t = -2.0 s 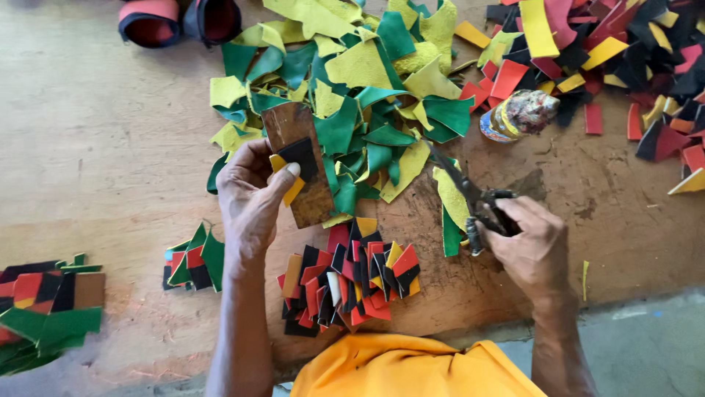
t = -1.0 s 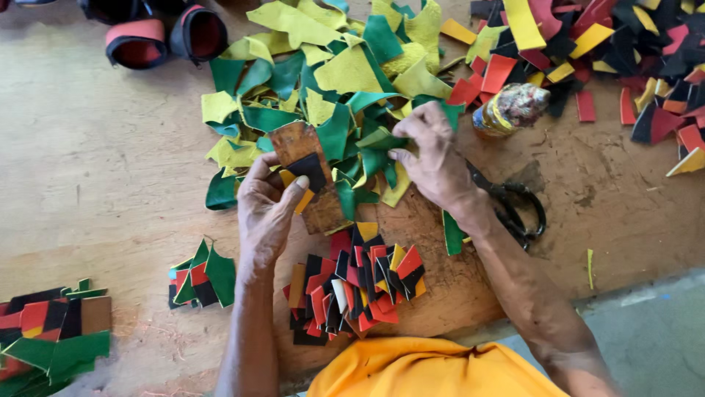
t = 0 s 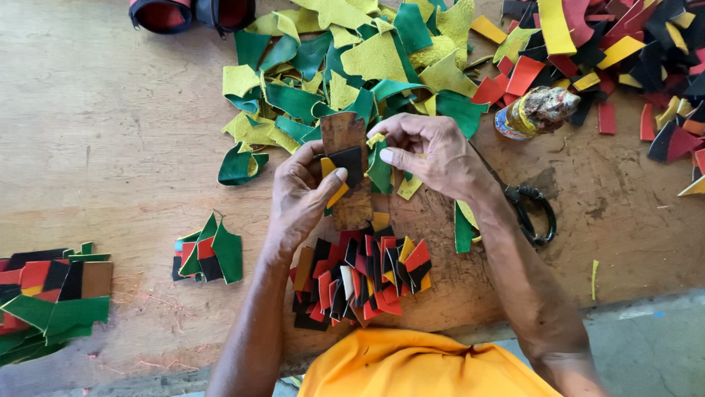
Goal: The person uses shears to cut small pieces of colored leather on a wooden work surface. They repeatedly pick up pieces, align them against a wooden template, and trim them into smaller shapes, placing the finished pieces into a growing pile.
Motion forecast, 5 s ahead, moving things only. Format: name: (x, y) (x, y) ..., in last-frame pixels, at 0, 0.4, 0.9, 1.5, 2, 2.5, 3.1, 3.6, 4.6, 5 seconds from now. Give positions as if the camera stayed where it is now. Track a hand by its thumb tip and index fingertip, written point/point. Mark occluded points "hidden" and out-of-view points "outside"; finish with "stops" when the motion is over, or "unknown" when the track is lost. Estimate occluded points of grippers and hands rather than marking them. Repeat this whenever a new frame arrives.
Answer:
wooden template: (347, 170) (307, 151) (275, 151) (317, 167) (293, 154) (309, 160) (330, 164) (330, 165) (332, 178) (332, 181)
yellow and black leather piece: (342, 173) (302, 154) (272, 154) (312, 169) (289, 156) (305, 161) (325, 167) (324, 167) (325, 183) (325, 182)
jagged green leather scrap: (379, 165) (396, 132) hidden hidden hidden hidden hidden hidden hidden hidden
small green leather strip: hidden hidden hidden hidden hidden hidden (361, 153) (348, 152) (349, 167) (350, 169)
left hand: (345, 172)/(340, 146) (304, 151)/(293, 128) (274, 152)/(262, 127) (318, 167)/(315, 141) (292, 154)/(284, 132) (308, 158)/(301, 135) (329, 166)/(323, 140) (327, 169)/(321, 139) (342, 174)/(336, 148) (344, 177)/(337, 151)
right hand: (382, 158)/(375, 139) (420, 126)/(421, 117) (409, 164)/(406, 148) (384, 102)/(385, 109) (376, 167)/(389, 157) (417, 125)/(419, 105) (371, 160)/(375, 157) (355, 159)/(360, 155) (355, 171)/(357, 159) (354, 173)/(356, 163)

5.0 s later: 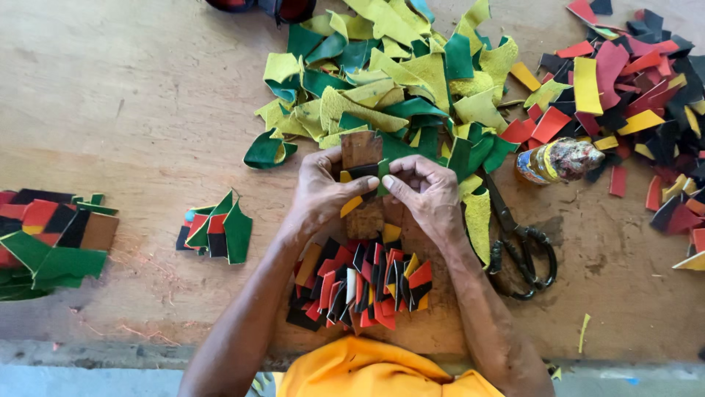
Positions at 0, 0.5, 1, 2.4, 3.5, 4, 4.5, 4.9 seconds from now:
wooden template: (363, 184) (369, 178) (369, 176) (369, 179) (373, 174) (373, 170) (376, 163) (376, 163)
yellow and black leather piece: (357, 184) (359, 180) (359, 178) (360, 176) (362, 178) (365, 172) (347, 174) (254, 227)
small green leather strip: (383, 176) (385, 173) (385, 176) (386, 176) (389, 170) (390, 160) (402, 152) (307, 219)
left hand: (377, 183)/(374, 156) (382, 176)/(379, 148) (381, 179)/(377, 152) (385, 177)/(381, 149) (377, 174)/(376, 154) (372, 174)/(357, 148) (347, 172)/(337, 160) (249, 221)/(240, 208)
right hand: (387, 181)/(389, 171) (389, 174)/(392, 164) (410, 156)/(396, 156) (389, 179)/(389, 164) (434, 149)/(395, 160) (389, 175)/(395, 163) (399, 162)/(410, 150) (323, 216)/(310, 210)

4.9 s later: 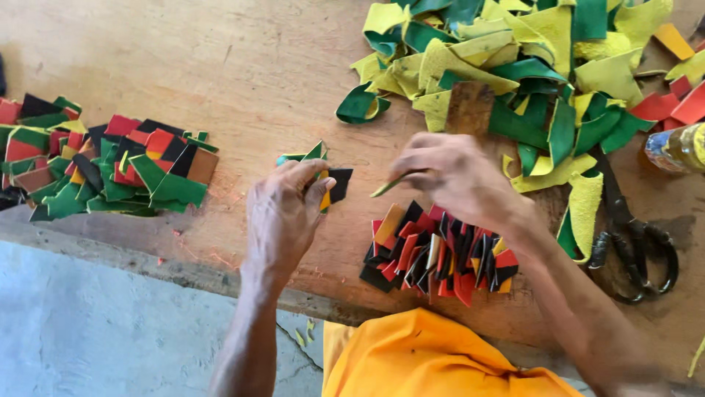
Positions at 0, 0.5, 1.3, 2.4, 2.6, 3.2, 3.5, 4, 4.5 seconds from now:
wooden template: (469, 115) (469, 115) (469, 115) (469, 115) (469, 115) (483, 145) (488, 145) (489, 147) (474, 145)
yellow and black leather piece: (335, 185) (320, 186) (314, 195) stops
small green leather strip: (387, 186) (341, 190) stops
red and black leather piece: (507, 265) (507, 265) (511, 268) (488, 159) (474, 153) (468, 148) (473, 149) (470, 149) (454, 147)
left hand: (332, 178)/(325, 164) (327, 179)/(319, 162) (491, 271)/(508, 242) (463, 129)/(450, 108) (455, 143)/(447, 113) (466, 153)/(461, 120) (455, 135)/(460, 125) (464, 149)/(464, 128) (458, 147)/(452, 122)
right hand: (404, 185)/(392, 176) (356, 154)/(341, 135) (530, 267)/(533, 250) (504, 158)/(500, 146) (489, 154)/(489, 140) (489, 150)/(503, 126) (493, 151)/(501, 133) stops

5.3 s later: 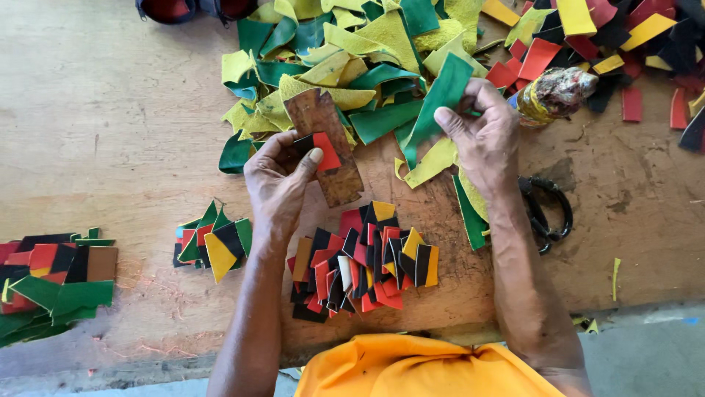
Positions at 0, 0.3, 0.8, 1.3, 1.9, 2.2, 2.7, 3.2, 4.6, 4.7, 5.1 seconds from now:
wooden template: (325, 148) (328, 150) (325, 148) (324, 150) (311, 153) (307, 153) (307, 153) (313, 155) (300, 130) stops
red and black leather piece: (317, 151) (319, 154) (312, 155) (313, 158) (301, 160) (296, 160) (295, 162) (298, 165) (319, 171) stops
broad green leather piece: (441, 101) (402, 133) (367, 159) (358, 169) (345, 166) (341, 164) (340, 163) (375, 143) (356, 150) (356, 151) (364, 157)
left hand: (318, 152)/(307, 132) (322, 151)/(311, 135) (322, 151)/(312, 134) (322, 153)/(319, 135) (323, 150)/(309, 136) (320, 147)/(305, 135) (319, 149)/(305, 130) (310, 123)/(264, 100) (358, 160)/(325, 144) (358, 161)/(325, 137) (364, 168)/(351, 139)
right hand: (435, 109)/(445, 99) (402, 135)/(405, 124) (370, 157)/(371, 139) (360, 167)/(362, 148) (365, 151)/(352, 152) (373, 147)/(351, 155) (355, 173)/(354, 161) (378, 149)/(377, 147) (364, 155)/(371, 114) (365, 154)/(371, 116) (368, 157)/(375, 131)

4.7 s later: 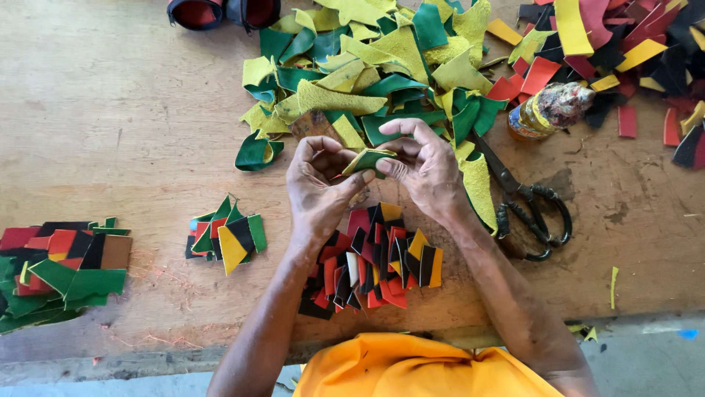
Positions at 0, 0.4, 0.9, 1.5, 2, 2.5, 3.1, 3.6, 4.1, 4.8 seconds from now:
black metal shears: (510, 185) (510, 185) (513, 186) (495, 231) (433, 259) (438, 248) (433, 245) (504, 194) (503, 185) (503, 185)
wooden template: (315, 128) (315, 128) (315, 128) (315, 128) (315, 128) (315, 128) (315, 128) (315, 128) (333, 162) (337, 161)
broad green leather piece: (369, 162) (376, 168) (376, 191) (375, 169) (390, 161) (417, 185) (417, 186) (411, 201) stops
green leather offcut with yellow back: hidden hidden hidden hidden hidden hidden hidden (398, 174) (402, 170) (401, 153)
left hand: (370, 172)/(341, 149) (376, 177)/(364, 152) (376, 188)/(378, 181) (360, 167)/(364, 165) (376, 167)/(364, 157) (405, 186)/(393, 173) (408, 182)/(396, 170) (378, 158)/(379, 142) (334, 164)/(297, 146) (343, 174)/(311, 140)
right hand: (377, 165)/(384, 131) (380, 168)/(387, 144) (513, 212)/(526, 188) (481, 268)/(480, 249) (439, 315)/(424, 290) (433, 298)/(422, 268) (419, 274)/(424, 282) (497, 227)/(522, 212) (402, 181)/(405, 151) (401, 159)/(401, 128)

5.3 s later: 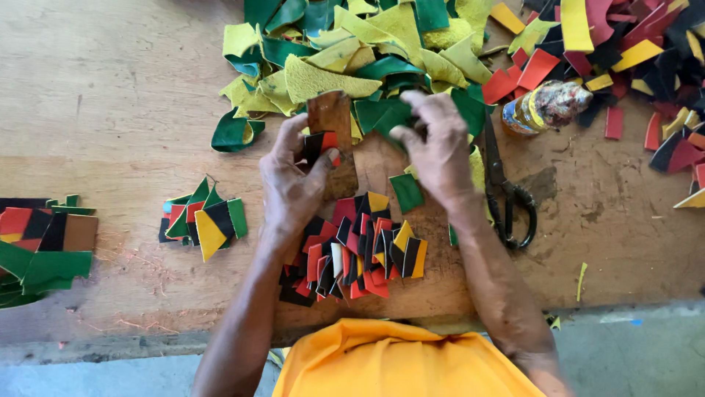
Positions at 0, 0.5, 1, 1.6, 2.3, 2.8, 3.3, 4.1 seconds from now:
black metal shears: (496, 174) (496, 174) (496, 174) (502, 188) (457, 204) (440, 207) (437, 204) (444, 199)
wooden template: (333, 144) (347, 143) (352, 144) (381, 97) stops
red and black leather piece: (322, 149) (339, 148) (342, 149) hidden hidden (372, 147) (372, 147) hidden
broad green leather piece: (405, 192) (412, 188) (398, 168) (388, 159) (426, 130) (427, 129) (419, 129) (442, 141)
green leather offcut with yellow back: (414, 133) (429, 127) (429, 127) (429, 127) (429, 127) (429, 127) (429, 127) hidden
left hand: (334, 151)/(316, 116) (348, 151)/(338, 117) (349, 155)/(321, 108) (377, 167)/(379, 147) (419, 152)/(413, 115) (421, 146)/(419, 106) (417, 146)/(415, 107) (437, 163)/(440, 121)
right hand: (392, 130)/(400, 104) (408, 187)/(416, 167) (406, 165)/(408, 139) (498, 223)/(523, 208) (438, 248)/(443, 219) (419, 243)/(429, 221) (419, 238)/(428, 230) (427, 219)/(434, 215)

